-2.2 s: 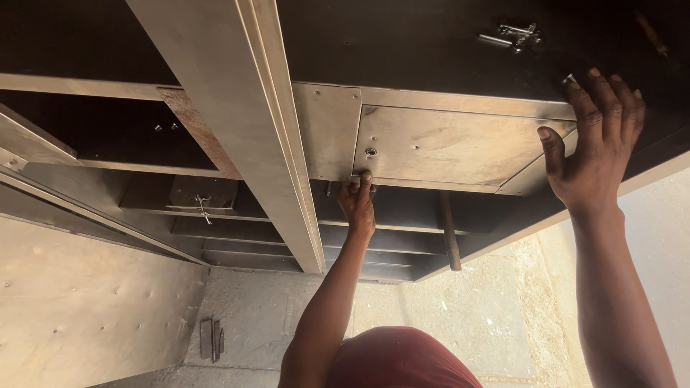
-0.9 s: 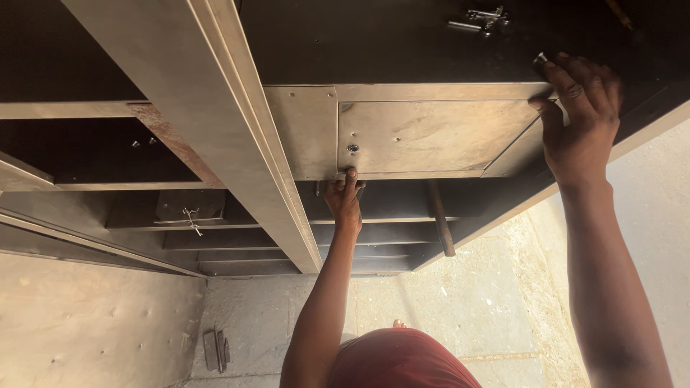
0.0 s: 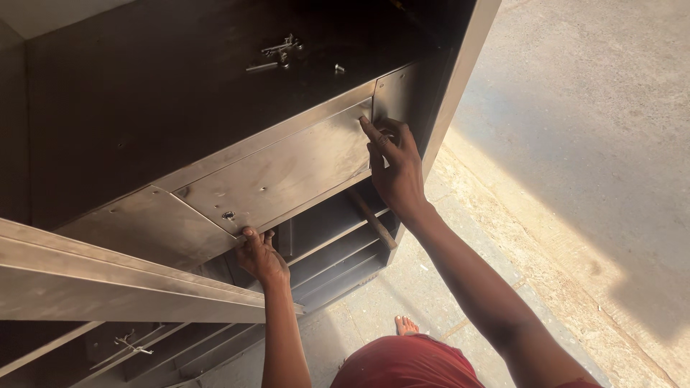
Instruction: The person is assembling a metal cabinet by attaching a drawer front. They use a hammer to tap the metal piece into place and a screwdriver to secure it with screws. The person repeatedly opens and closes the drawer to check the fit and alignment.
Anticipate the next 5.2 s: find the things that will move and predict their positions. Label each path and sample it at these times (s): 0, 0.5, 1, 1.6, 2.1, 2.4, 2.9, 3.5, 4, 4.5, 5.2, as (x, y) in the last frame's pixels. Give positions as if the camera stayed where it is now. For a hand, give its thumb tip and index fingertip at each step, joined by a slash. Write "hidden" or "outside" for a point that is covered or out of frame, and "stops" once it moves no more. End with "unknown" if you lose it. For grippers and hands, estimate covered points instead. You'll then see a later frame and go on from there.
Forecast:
small steel door panel with keyhole: (286, 172) (284, 175) (377, 198) (410, 190) (414, 185) (415, 188) (412, 192) (411, 192) (408, 190) (407, 190) (416, 196)
left hand: (246, 229)/(245, 226) (246, 239)/(218, 235) (380, 274)/(375, 270) (343, 152)/(339, 147) (343, 149)/(336, 137) (344, 135)/(339, 129) (344, 130)/(336, 121) (346, 126)/(341, 116) (343, 121)/(343, 112) stops
right hand: (369, 147)/(360, 117) (354, 147)/(358, 108) (391, 259)/(408, 220) (438, 240)/(459, 216) (450, 233)/(469, 207) (448, 234)/(464, 211) (438, 239)/(459, 215) (435, 241)/(456, 217) (432, 235)/(453, 206) (432, 236)/(454, 208) (335, 54)/(330, 39)

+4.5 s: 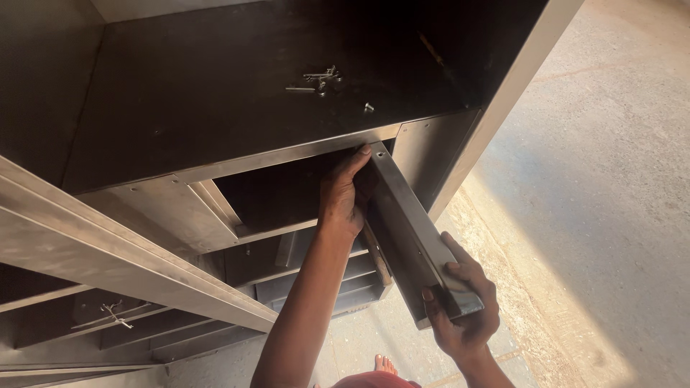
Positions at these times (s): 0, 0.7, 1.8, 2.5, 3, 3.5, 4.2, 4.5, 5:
small steel door panel with keyhole: (412, 235) (420, 243) (440, 265) (428, 259) (434, 261) (447, 265) (439, 261) (444, 255) (439, 258)
green-handled screwdriver: (444, 67) (444, 67) (444, 67) (444, 67) (444, 67) (444, 67) (444, 67) (444, 67) (455, 45)
short silver screw: (369, 107) (372, 107) hidden hidden hidden hidden hidden (396, 159) (396, 159)
left hand: (368, 151)/(369, 148) (369, 155)/(371, 150) (429, 202)/(375, 161) (414, 197)/(370, 163) (382, 198)/(371, 178) (389, 200)/(397, 179) (385, 203)/(394, 182) (399, 187)/(398, 159) (410, 176)/(401, 152)
right hand: (427, 287)/(454, 265) (372, 95)/(371, 80) (397, 167)/(395, 150) (402, 175)/(396, 151) (394, 166)/(399, 151) (410, 166)/(406, 150) (395, 166)/(408, 151) (424, 129)/(431, 109) (451, 44)/(470, 20)

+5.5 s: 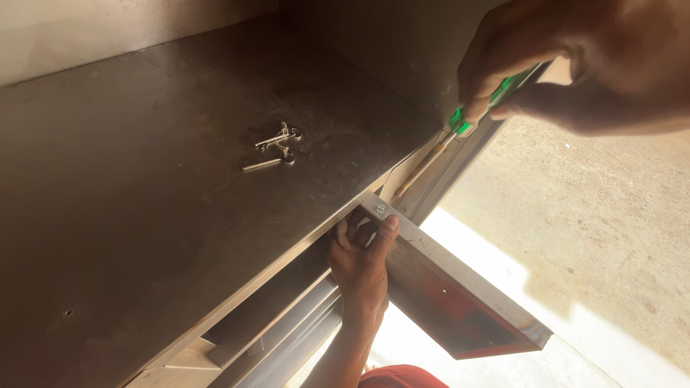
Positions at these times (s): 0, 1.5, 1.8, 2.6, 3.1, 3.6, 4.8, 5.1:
small steel door panel with keyhole: (458, 291) (457, 290) (456, 289) (456, 287) (457, 288) (454, 288) (459, 289) (450, 279)
green-handled screwdriver: (458, 127) (434, 134) (435, 136) (429, 122) (419, 123) (411, 133) (409, 130) (410, 123)
left hand: (393, 221)/(366, 198) (376, 209)/(365, 195) (374, 209)/(364, 196) (399, 218)/(364, 194) (394, 218)/(361, 194) (392, 218)/(360, 194) (393, 222)/(354, 196) (390, 220)/(351, 195)
right hand: (478, 120)/(471, 114) (452, 126)/(438, 131) (463, 129)/(447, 131) (439, 96)/(450, 79) (421, 99)/(444, 88) (403, 114)/(405, 90) (409, 107)/(417, 94) (384, 123)/(356, 80)

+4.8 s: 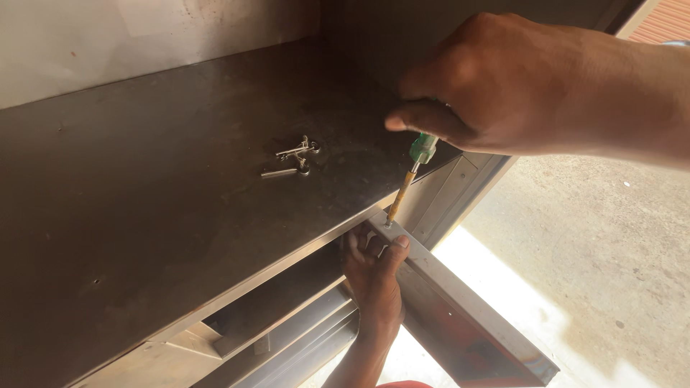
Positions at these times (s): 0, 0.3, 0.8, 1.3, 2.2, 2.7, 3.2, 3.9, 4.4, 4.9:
small steel door panel with keyhole: (466, 318) (458, 307) (450, 300) (432, 294) (435, 309) stops
green-handled screwdriver: (422, 153) (417, 147) (410, 145) (397, 154) (358, 145) (372, 184) (371, 180) (369, 174) (342, 145) (350, 144)
wooden-handled ball-peen hammer: hidden hidden hidden hidden hidden (318, 354) (324, 327) (317, 386) hidden hidden
left hand: (404, 241)/(370, 212) (401, 239)/(368, 211) (396, 239)/(365, 207) (383, 243)/(359, 212) (385, 180)/(375, 180) (384, 181)/(377, 169) unknown
right hand: (421, 131)/(433, 118) (390, 145)/(369, 103) (393, 140)/(378, 113) (396, 138)/(400, 123) (381, 326)/(395, 300) (312, 370)/(304, 363) (345, 311)/(323, 311) (315, 379)/(298, 379) (352, 292)/(354, 287) (516, 133)/(474, 100)

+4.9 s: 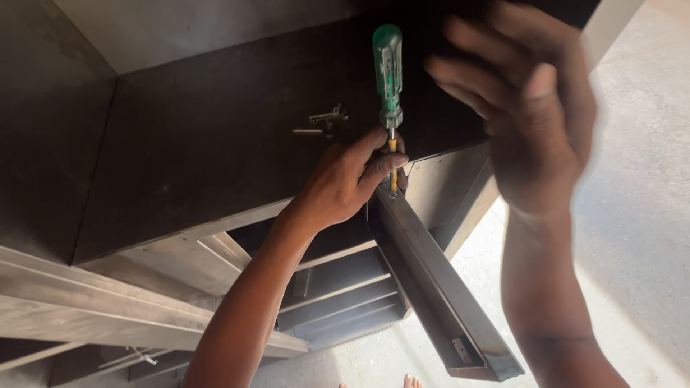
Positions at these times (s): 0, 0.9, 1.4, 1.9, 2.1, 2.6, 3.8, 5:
small steel door panel with keyhole: (440, 291) (440, 291) (340, 257) (313, 237) (328, 229) (317, 233) stops
green-handled screwdriver: (390, 113) (429, 129) (398, 116) (368, 103) stops
bunch of keys: (323, 122) (323, 122) (323, 122) (323, 122) (323, 122) (325, 119) (318, 309) (250, 278)
left hand: (404, 160)/(401, 159) (410, 192)/(408, 146) (314, 327)/(306, 316) (255, 253)/(198, 246) (283, 272)/(255, 258) (314, 312)/(296, 291) (312, 330)/(314, 320) (248, 287)/(255, 292)
right hand: (548, 107)/(510, 67) (451, 90)/(427, 81) (370, 96)/(370, 92) (363, 118)/(344, 97) (361, 112)/(341, 82) (346, 128)/(343, 115) (321, 308)/(317, 290) (369, 312)/(365, 305)

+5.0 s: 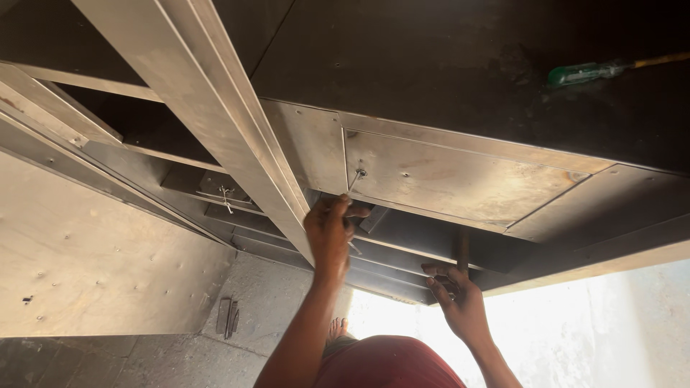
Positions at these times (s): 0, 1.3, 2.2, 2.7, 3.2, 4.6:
small steel door panel with keyhole: (458, 181) (458, 181) (450, 185) (560, 302) (458, 209) (578, 296)
green-handled screwdriver: (615, 69) (615, 69) (615, 69) hidden hidden (390, 157)
wooden-handled ball-peen hammer: (463, 253) (463, 253) (463, 253) (463, 253) (463, 253) (452, 314)
bunch of keys: (354, 189) (384, 186) (383, 188) (385, 218) (387, 248) hidden
left hand: (347, 196)/(350, 203) (250, 144)/(198, 100) (246, 149)/(228, 108) (231, 157)/(215, 114) (264, 235)/(255, 220) (397, 179)/(396, 162)
right hand: (430, 280)/(428, 272) (388, 183)/(376, 195) (378, 200)/(376, 213) outside/(549, 385) (390, 277)/(392, 277) (438, 311)/(446, 298)

